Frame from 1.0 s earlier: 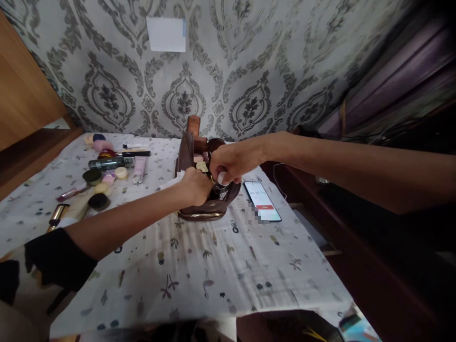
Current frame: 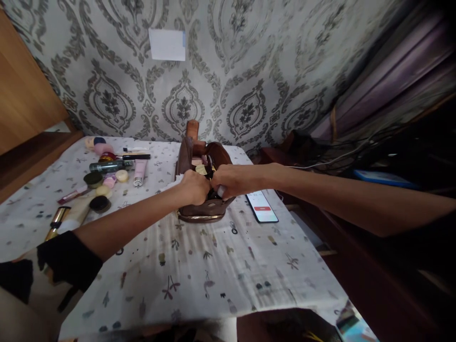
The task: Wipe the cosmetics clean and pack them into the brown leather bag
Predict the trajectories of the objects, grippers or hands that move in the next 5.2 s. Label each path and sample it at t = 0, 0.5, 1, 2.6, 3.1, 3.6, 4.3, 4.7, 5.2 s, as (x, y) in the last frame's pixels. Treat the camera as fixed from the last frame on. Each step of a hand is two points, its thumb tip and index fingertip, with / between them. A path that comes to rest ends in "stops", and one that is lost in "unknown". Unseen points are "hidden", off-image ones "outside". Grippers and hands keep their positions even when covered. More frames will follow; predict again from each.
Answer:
right hand: (228, 196)/(222, 197) (220, 199)/(214, 194) (221, 199)/(215, 195) (201, 200)/(212, 203) (222, 180)/(219, 180) (221, 184)/(219, 187) (222, 187)/(220, 188) (221, 196)/(215, 188) (216, 193)/(212, 188)

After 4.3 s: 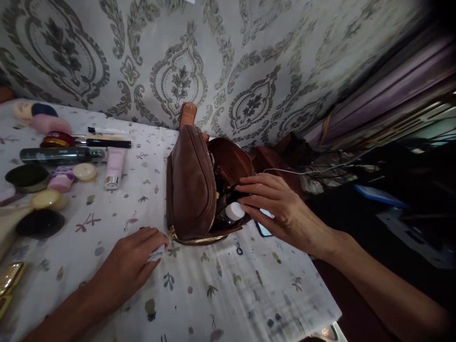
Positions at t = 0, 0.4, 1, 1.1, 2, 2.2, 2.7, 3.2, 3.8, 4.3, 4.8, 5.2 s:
left hand: (159, 249)/(169, 249) (163, 249)/(171, 247) (168, 247)/(170, 245) (171, 246)/(169, 245) (166, 246)/(168, 246) (165, 245)/(168, 247) (164, 244)/(166, 245) (167, 247)/(168, 250) (166, 245)/(170, 246) (162, 248)/(172, 245) (159, 253)/(173, 241) (163, 246)/(172, 244)
right hand: (242, 207)/(236, 206) (240, 220)/(230, 206) (237, 218)/(226, 206) (224, 214)/(222, 207) (205, 208)/(198, 201) (205, 208)/(199, 200) (206, 207)/(198, 200) (222, 212)/(222, 210) (245, 219)/(231, 221) (247, 223)/(232, 216) (244, 222)/(233, 214) (244, 223)/(233, 212)

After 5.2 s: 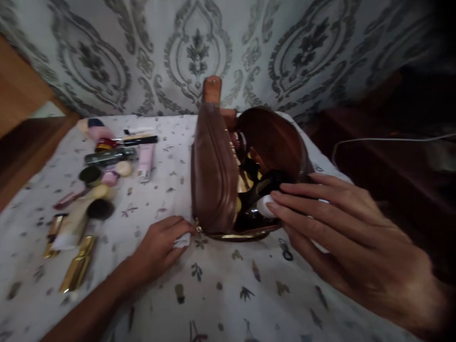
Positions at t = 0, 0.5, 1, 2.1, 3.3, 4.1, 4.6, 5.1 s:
white wipe: (182, 240) (183, 234) hidden hidden hidden (129, 212) (135, 231) outside
pink patterned tube with pink cap: (110, 177) (110, 177) (110, 177) hidden (111, 194) (128, 206) stops
left hand: (186, 239)/(196, 238) (183, 239)/(194, 237) (172, 232)/(178, 240) (99, 183)/(103, 175) (95, 193)/(95, 185) (128, 219)/(129, 208) (134, 228)/(140, 222) outside/(3, 241)
right hand: (282, 224)/(258, 210) (237, 297)/(209, 298) (123, 259)/(130, 249) (144, 235)/(142, 227) stops

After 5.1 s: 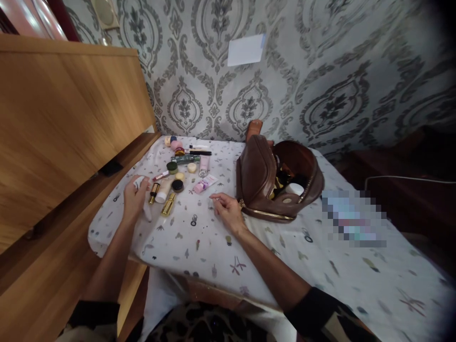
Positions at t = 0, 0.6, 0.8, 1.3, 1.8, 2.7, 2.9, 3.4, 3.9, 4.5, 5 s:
white wipe: (145, 201) (169, 210) (195, 218) (224, 207) (204, 213) (217, 193) (214, 190) (199, 205) (200, 185) hidden hidden
slim all-gold bottle: (169, 203) (179, 202) (204, 208) (208, 215) (214, 223) (218, 197) (220, 196) (213, 196) (207, 199) (205, 204) (204, 205)
left hand: (149, 178)/(151, 182) (178, 208)/(176, 202) (201, 214)/(200, 206) (234, 206)/(238, 200) (216, 189)/(215, 193) (221, 198)/(221, 195) (220, 197)/(216, 198) (202, 183)/(202, 197) (197, 182)/(194, 191) (194, 145)/(191, 147) (205, 148)/(202, 145)
right hand: (213, 200)/(209, 199) (209, 201)/(206, 200) (211, 197)/(203, 197) (216, 203)/(216, 202) (208, 206)/(207, 216) (225, 192)/(225, 195) (227, 191)/(228, 193) (218, 195)/(222, 200) (210, 200)/(215, 202) (210, 210)/(207, 206) (210, 210)/(207, 205)

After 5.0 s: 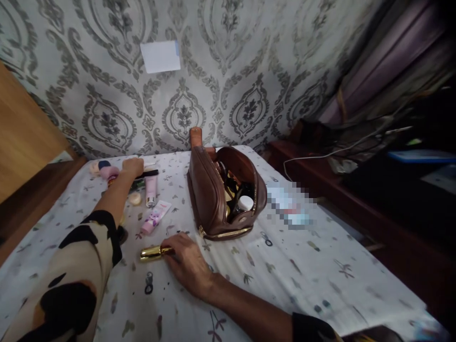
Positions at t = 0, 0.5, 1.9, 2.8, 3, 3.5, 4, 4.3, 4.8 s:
white wipe: hidden hidden (136, 235) (144, 238) (143, 259) (145, 237) (151, 264) (148, 247) (146, 258)
slim all-gold bottle: (156, 253) (157, 251) (157, 249) (155, 249) (154, 249) (157, 249) (164, 244) (166, 241) (166, 248)
white tube with dark cap: hidden hidden (153, 210) (165, 229) stops
right hand: (166, 255)/(160, 251) (166, 256)/(160, 252) (167, 254)/(167, 249) (158, 253)/(160, 250) (156, 260)/(157, 252) (160, 254)/(163, 252) (155, 258)/(158, 248) (162, 247)/(163, 243) (154, 258)/(158, 255)

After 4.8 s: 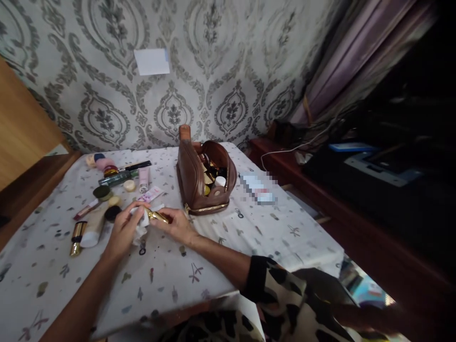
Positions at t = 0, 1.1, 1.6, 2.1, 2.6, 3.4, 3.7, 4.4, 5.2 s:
white wipe: (141, 224) (140, 216) (140, 217) (138, 220) (142, 216) (142, 220) (140, 224) (145, 227) (152, 231)
slim all-gold bottle: (157, 217) (161, 215) (163, 214) (159, 218) (163, 214) (160, 215) (153, 213) (152, 222) (161, 207)
left hand: (144, 206)/(149, 207) (147, 206)/(147, 205) (147, 207)/(147, 206) (144, 202)/(143, 214) (146, 207)/(148, 206) (142, 204)/(146, 210) (145, 208)/(147, 205) unknown
right hand: (148, 222)/(151, 223) (153, 220)/(154, 215) (153, 219)/(153, 213) (154, 224)/(150, 216) (155, 219)/(153, 212) (154, 219)/(152, 216) (153, 217)/(152, 221) (151, 217)/(148, 227) (151, 212)/(161, 215)

